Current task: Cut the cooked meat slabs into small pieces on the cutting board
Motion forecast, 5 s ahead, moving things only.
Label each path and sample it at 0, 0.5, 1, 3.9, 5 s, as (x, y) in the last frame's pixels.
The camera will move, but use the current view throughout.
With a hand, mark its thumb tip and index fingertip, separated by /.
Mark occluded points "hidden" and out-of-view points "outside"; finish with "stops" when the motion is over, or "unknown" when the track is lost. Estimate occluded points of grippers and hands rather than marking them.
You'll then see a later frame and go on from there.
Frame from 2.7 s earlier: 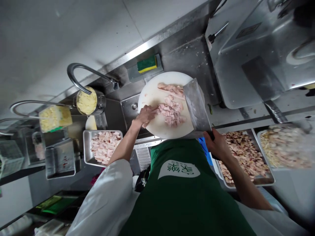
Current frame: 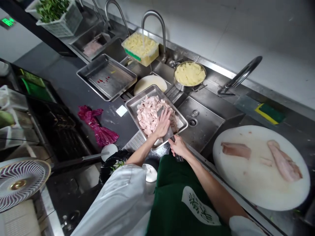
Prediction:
steel cleaver with black handle: (166, 126) (198, 134) (265, 181) hidden (282, 178)
short cooked meat slab: (236, 150) (236, 150) (236, 150) (236, 150) (266, 168)
left hand: (169, 120)/(169, 110) (158, 111)/(154, 105) unknown
right hand: (169, 138)/(171, 141) (198, 157)/(202, 163) (254, 208)/(256, 217) unknown

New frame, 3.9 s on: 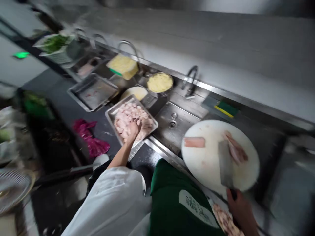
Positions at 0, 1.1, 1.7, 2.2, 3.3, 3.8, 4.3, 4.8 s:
steel cleaver with black handle: hidden (228, 160) (227, 159) (224, 159) (220, 156) (221, 163) (221, 156) (220, 168)
short cooked meat slab: (195, 142) (211, 152) (203, 154) (206, 152) (208, 152) (206, 152) (205, 151) (206, 153)
left hand: (143, 123)/(141, 121) (218, 162)/(221, 152) (205, 162)/(208, 154) (209, 159)/(212, 149) (217, 159)/(218, 158) stops

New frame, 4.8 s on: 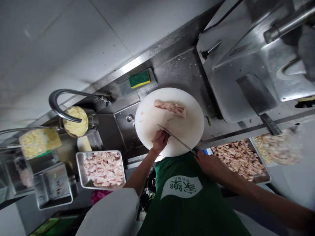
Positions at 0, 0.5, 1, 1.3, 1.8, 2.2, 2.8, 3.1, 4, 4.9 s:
steel cleaver with black handle: (176, 138) (167, 134) (164, 130) (164, 130) (169, 135) (153, 124) (166, 135) (169, 136) (168, 136) (160, 132)
right hand: (190, 153)/(193, 154) (186, 151)/(189, 152) (187, 151)/(190, 151) (181, 145)/(184, 145) (186, 152)/(190, 154) (173, 140)/(175, 138) (184, 151)/(188, 152) (186, 151)/(190, 151) (184, 151)/(188, 151) (181, 148)/(185, 148)

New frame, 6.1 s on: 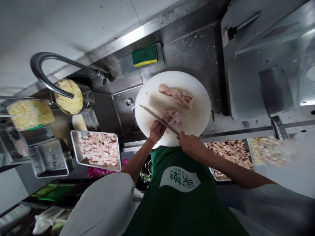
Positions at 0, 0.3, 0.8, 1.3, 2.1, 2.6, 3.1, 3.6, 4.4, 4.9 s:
steel cleaver with black handle: (160, 120) (162, 120) (164, 119) (164, 122) (156, 112) (172, 130) (159, 119) (170, 129) (168, 127) (155, 111)
right hand: (184, 143)/(186, 143) (179, 138)/(181, 138) (183, 140)/(186, 140) (187, 147)/(190, 148) (173, 130)/(176, 128) (187, 149)/(190, 150) (179, 137)/(181, 137) (183, 145)/(186, 146) (185, 146)/(187, 147) (171, 129)/(174, 127)

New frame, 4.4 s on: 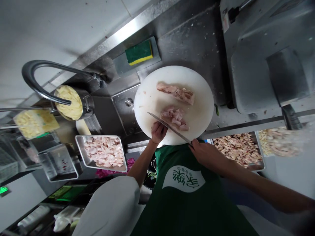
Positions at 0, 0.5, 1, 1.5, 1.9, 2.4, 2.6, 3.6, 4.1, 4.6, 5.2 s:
steel cleaver with black handle: (169, 127) (154, 111) (165, 126) (169, 128) (161, 124) (165, 126) (151, 112) (153, 114) (166, 129) (157, 112) (164, 127)
right hand: (187, 145)/(190, 146) (172, 128)/(175, 126) (188, 147)/(191, 148) (185, 144)/(188, 145) (182, 142)/(185, 141) (181, 142)/(183, 143) (168, 127)/(171, 125) (170, 131)/(173, 129) (185, 147)/(187, 148) (173, 128)/(176, 127) (185, 149)/(189, 150)

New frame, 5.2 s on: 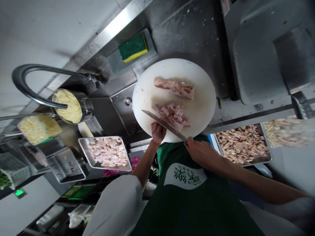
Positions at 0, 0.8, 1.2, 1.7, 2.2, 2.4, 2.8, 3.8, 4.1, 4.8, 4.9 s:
steel cleaver with black handle: (165, 125) (155, 116) (162, 125) (152, 113) (167, 129) (156, 122) (158, 110) (156, 117) (155, 118) (151, 119) (157, 124)
left hand: (166, 127)/(166, 125) (164, 126)/(164, 124) (164, 127)/(163, 126) (163, 127)/(163, 124) (163, 128)/(163, 126) (163, 127)/(163, 125) (161, 128)/(157, 122) (157, 131)/(154, 127) (158, 128)/(159, 125) stops
right hand: (188, 147)/(192, 147) (176, 134)/(179, 134) (185, 146)/(188, 147) (171, 131)/(174, 130) (185, 148)/(188, 150) (175, 139)/(178, 140) (177, 125)/(179, 124) (172, 134)/(175, 131) (171, 138)/(171, 132) (170, 140)/(170, 137) (173, 147)/(173, 144)

